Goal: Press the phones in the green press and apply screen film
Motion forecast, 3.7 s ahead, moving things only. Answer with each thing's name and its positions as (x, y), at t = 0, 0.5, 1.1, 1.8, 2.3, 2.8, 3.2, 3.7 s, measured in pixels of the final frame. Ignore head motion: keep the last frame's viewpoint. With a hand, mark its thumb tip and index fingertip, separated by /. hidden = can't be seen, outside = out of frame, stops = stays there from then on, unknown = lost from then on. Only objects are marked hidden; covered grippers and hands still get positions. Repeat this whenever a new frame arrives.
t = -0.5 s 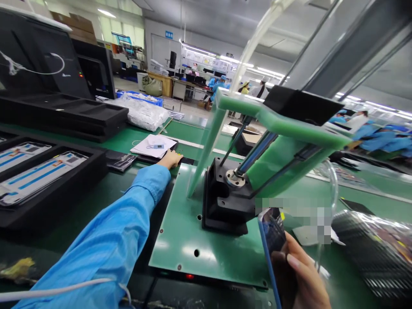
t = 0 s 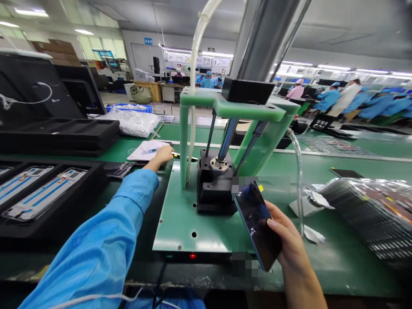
black phone with yellow tab: (258, 224) (259, 223) (258, 228) (264, 229) (263, 227) (270, 221) (300, 296) (226, 192)
black phone with yellow tab: (166, 154) (142, 146) (150, 201) stops
black phone with silver rim: hidden hidden hidden hidden hidden hidden (218, 196) (150, 294)
right hand: (268, 217)/(259, 201) (268, 220)/(260, 203) (266, 223)/(257, 206) (275, 229)/(263, 207) (274, 226)/(266, 207) (278, 223)/(271, 204) (306, 285)/(282, 251) (230, 192)/(223, 176)

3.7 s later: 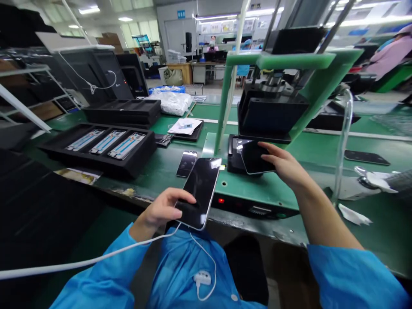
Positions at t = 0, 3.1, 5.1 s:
left hand: (181, 216)/(191, 201) (196, 175)/(187, 160) (185, 172)/(182, 164)

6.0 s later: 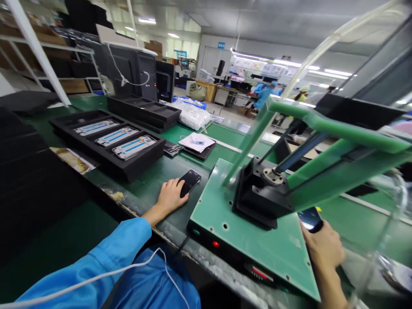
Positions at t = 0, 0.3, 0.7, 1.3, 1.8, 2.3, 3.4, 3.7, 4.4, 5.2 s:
black phone with yellow tab: (189, 182) (189, 182) (187, 180) (180, 173) (269, 247) (302, 240) (309, 239) stops
black phone with yellow tab: (311, 220) (307, 239) (306, 242) (335, 274) (335, 274) hidden hidden hidden hidden hidden
left hand: (186, 193)/(184, 181) (185, 193)/(183, 181) (186, 193)/(183, 173) (182, 174)/(181, 174) (256, 232)/(240, 245) (235, 229)/(242, 213) stops
right hand: (299, 216)/(319, 219) (302, 245)/(315, 245) (302, 245)/(310, 243) outside (276, 257)/(264, 240) (304, 249)/(302, 232) (318, 248)/(310, 235) (317, 251)/(313, 240) stops

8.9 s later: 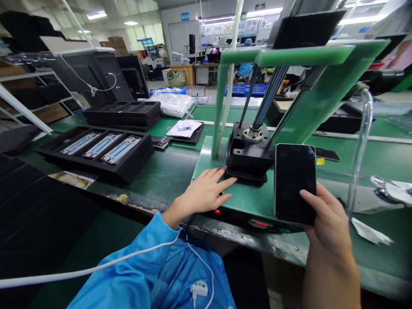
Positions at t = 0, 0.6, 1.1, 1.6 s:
black phone with yellow tab: hidden hidden (245, 169) (232, 162)
black phone with yellow tab: (295, 184) (301, 184) (313, 196) (293, 212)
left hand: (230, 196)/(235, 179) (229, 196)/(235, 178) (244, 186)/(241, 169) (228, 169)/(234, 162)
right hand: (298, 189)/(296, 178) (302, 190)/(301, 179) (314, 205)/(310, 189) (299, 208)/(287, 189)

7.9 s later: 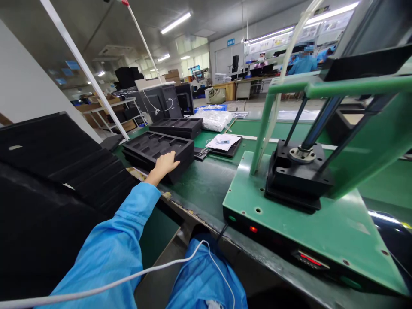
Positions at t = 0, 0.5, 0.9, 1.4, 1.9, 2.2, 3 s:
black phone with yellow tab: (393, 239) (393, 239) (393, 239) (393, 239) (393, 239) (393, 239) outside
black phone with yellow tab: hidden hidden outside (397, 238) (396, 238) (384, 231) (397, 251)
black foam tray: (158, 151) (163, 150) (179, 150) stops
left hand: (178, 162)/(174, 157) (183, 161)/(177, 152) (262, 207)/(265, 206) (279, 221)/(279, 219) (279, 220)/(279, 217) stops

